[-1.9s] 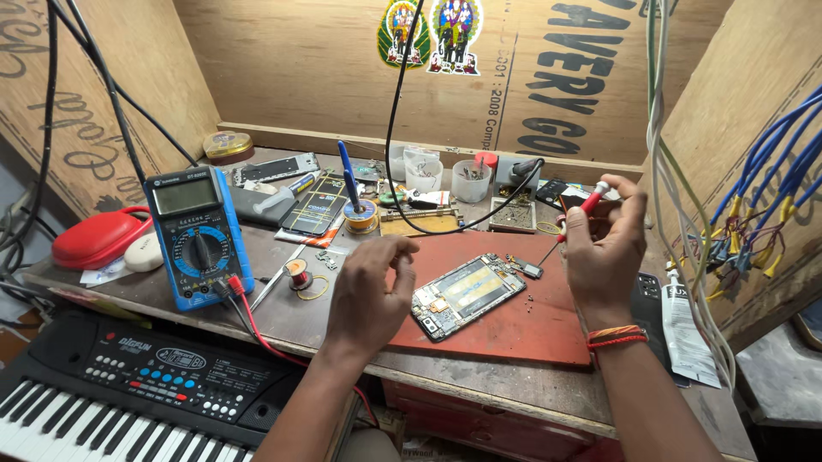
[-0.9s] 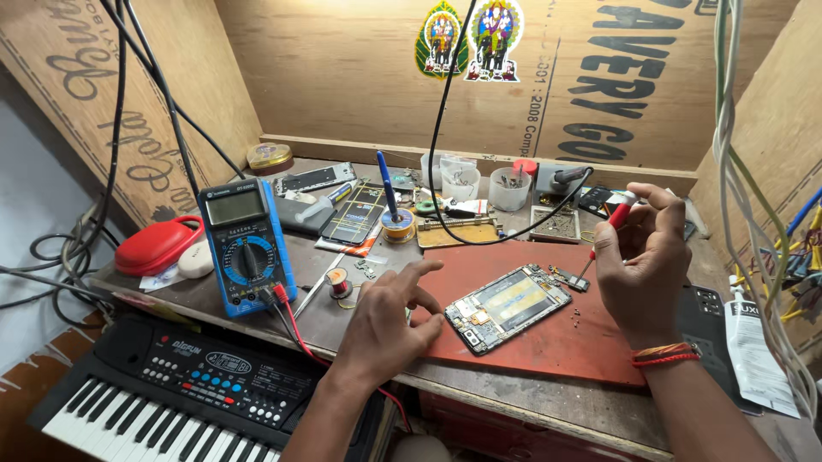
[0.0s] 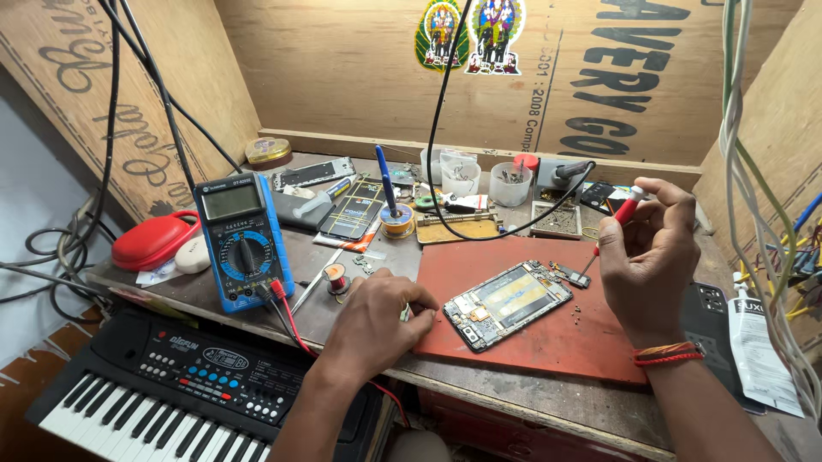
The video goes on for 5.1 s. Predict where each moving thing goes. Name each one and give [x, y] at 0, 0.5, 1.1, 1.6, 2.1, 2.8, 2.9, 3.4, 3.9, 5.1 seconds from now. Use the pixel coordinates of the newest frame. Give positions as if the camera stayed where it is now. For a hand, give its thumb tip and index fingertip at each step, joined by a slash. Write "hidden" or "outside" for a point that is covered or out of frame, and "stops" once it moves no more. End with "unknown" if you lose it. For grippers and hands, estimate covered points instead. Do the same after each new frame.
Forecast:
red-handled precision screwdriver: [613, 227] [609, 228] [604, 229] [604, 229] [602, 228] [602, 229] [603, 228] [557, 238] [473, 268] [481, 271]
left hand: [430, 315]/[432, 310] [433, 322]/[428, 323] [437, 316]/[425, 323] [460, 309]/[455, 310] [460, 316]/[455, 319] [462, 317]/[451, 321] [463, 317]/[448, 322] [446, 298]/[450, 299] [416, 291]/[427, 275] [420, 293]/[429, 277]
right hand: [610, 220]/[640, 183] [605, 219]/[637, 182] [600, 219]/[629, 184] [599, 219]/[629, 184] [598, 219]/[627, 184] [598, 221]/[626, 186] [598, 221]/[626, 186] [550, 238]/[568, 199] [470, 267]/[471, 224] [480, 271]/[480, 231]

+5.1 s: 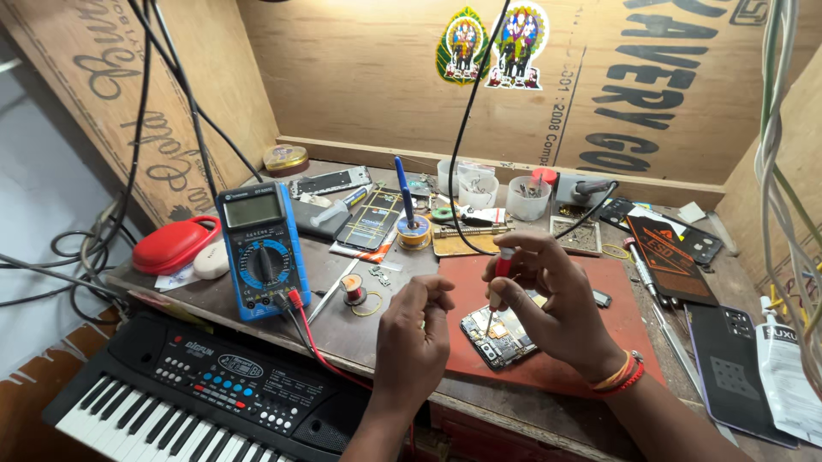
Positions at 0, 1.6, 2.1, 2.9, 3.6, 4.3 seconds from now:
left hand: [435, 302]/[445, 287] [435, 302]/[446, 286] [435, 303]/[445, 287] [448, 315]/[468, 304] [453, 314]/[469, 286] [445, 313]/[464, 285]

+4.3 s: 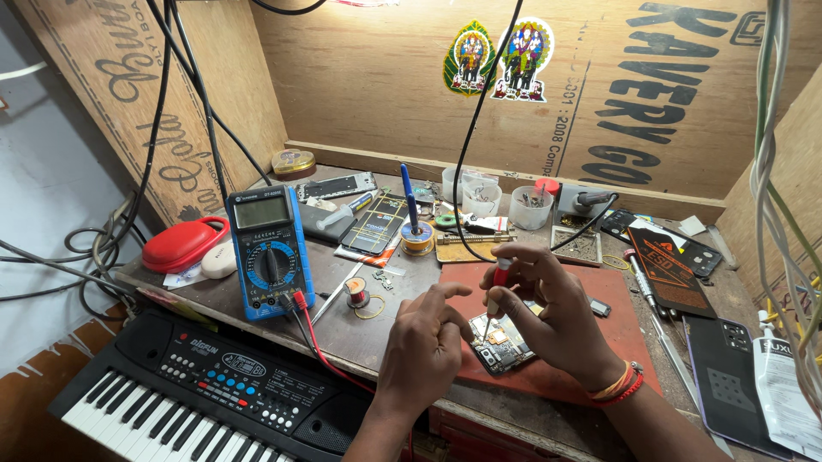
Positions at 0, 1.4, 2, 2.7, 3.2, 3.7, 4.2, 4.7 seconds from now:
left hand: [447, 318]/[465, 290] [452, 321]/[470, 299] [451, 323]/[470, 293] [453, 323]/[470, 291] [453, 324]/[467, 288] [461, 336]/[468, 286] [472, 321]/[469, 288] [464, 316]/[472, 309]

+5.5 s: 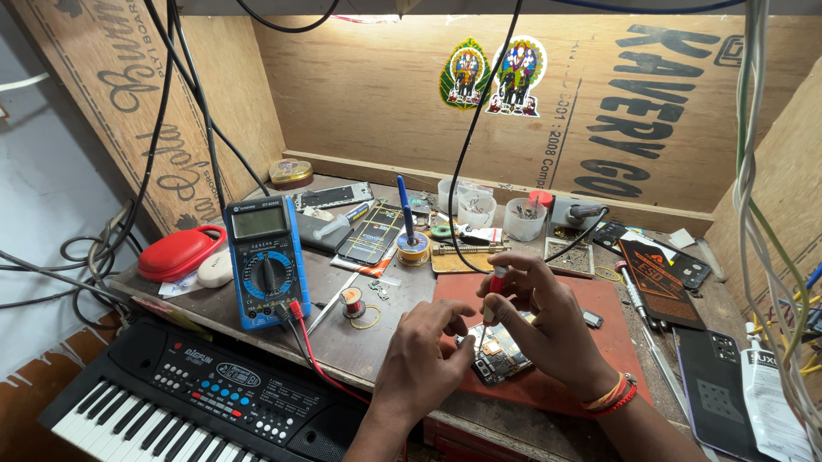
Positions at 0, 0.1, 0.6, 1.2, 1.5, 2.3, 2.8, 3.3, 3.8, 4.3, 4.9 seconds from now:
red-handled precision screwdriver: [492, 302] [492, 302] [491, 302] [495, 299] [496, 297] [494, 298] [500, 296] [506, 316] [496, 330] [497, 330] [508, 314]
left hand: [468, 339]/[469, 314] [471, 343]/[469, 313] [464, 338]/[466, 305] [470, 348]/[471, 306] [467, 347]/[467, 304] [470, 350]/[471, 305] [463, 340]/[462, 299] [454, 315]/[452, 294] [449, 314]/[449, 291] [453, 322]/[450, 291] [470, 334]/[460, 333]
right hand: [491, 301]/[492, 262] [491, 300]/[491, 262] [489, 302]/[491, 263] [496, 295]/[500, 257] [495, 297]/[500, 257] [493, 299]/[498, 258] [499, 295]/[499, 257] [482, 338]/[475, 303] [475, 347]/[463, 318] [472, 352]/[463, 316] [477, 326]/[478, 288]

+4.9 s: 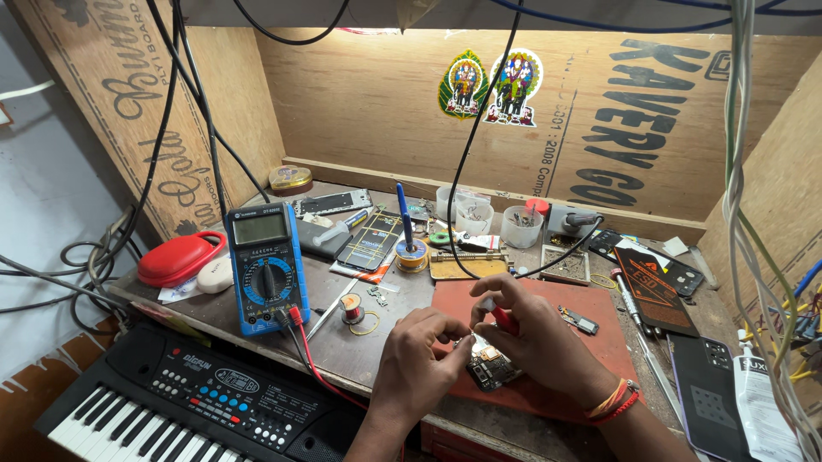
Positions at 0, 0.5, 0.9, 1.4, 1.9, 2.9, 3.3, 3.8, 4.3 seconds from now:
red-handled precision screwdriver: [506, 321] [509, 317] [510, 316] [511, 319] [501, 335] [491, 341] [490, 345] stops
left hand: [469, 340]/[459, 339] [467, 339]/[461, 340] [465, 339]/[461, 339] [464, 333]/[460, 331] [447, 318]/[451, 311] stops
right hand: [476, 332]/[477, 295] [477, 336]/[480, 296] [477, 336]/[482, 295] [478, 338]/[485, 300] [479, 349]/[479, 318] [485, 356]/[474, 322] [488, 357]/[476, 326] [484, 354]/[478, 331] [491, 357]/[481, 332]

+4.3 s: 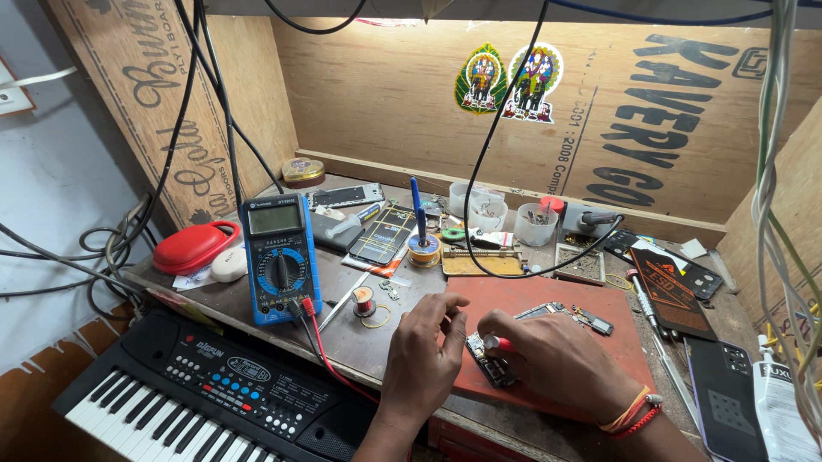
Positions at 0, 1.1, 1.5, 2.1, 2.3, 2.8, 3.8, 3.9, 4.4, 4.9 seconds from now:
red-handled precision screwdriver: [505, 345] [499, 348] [499, 346] [500, 344] [512, 334] [536, 324] [521, 307] [512, 314] stops
left hand: [462, 316]/[462, 305] [463, 316]/[462, 302] [462, 316]/[461, 302] [458, 315]/[461, 303] [456, 331]/[459, 336] [469, 342]/[478, 357] stops
right hand: [503, 354]/[493, 329] [496, 354]/[488, 331] [496, 358]/[490, 333] [496, 351]/[490, 330] [497, 340]/[493, 320] [510, 316]/[510, 300] [517, 303]/[513, 299] [509, 309]/[509, 304] [503, 312]/[503, 308] [502, 321]/[503, 317]

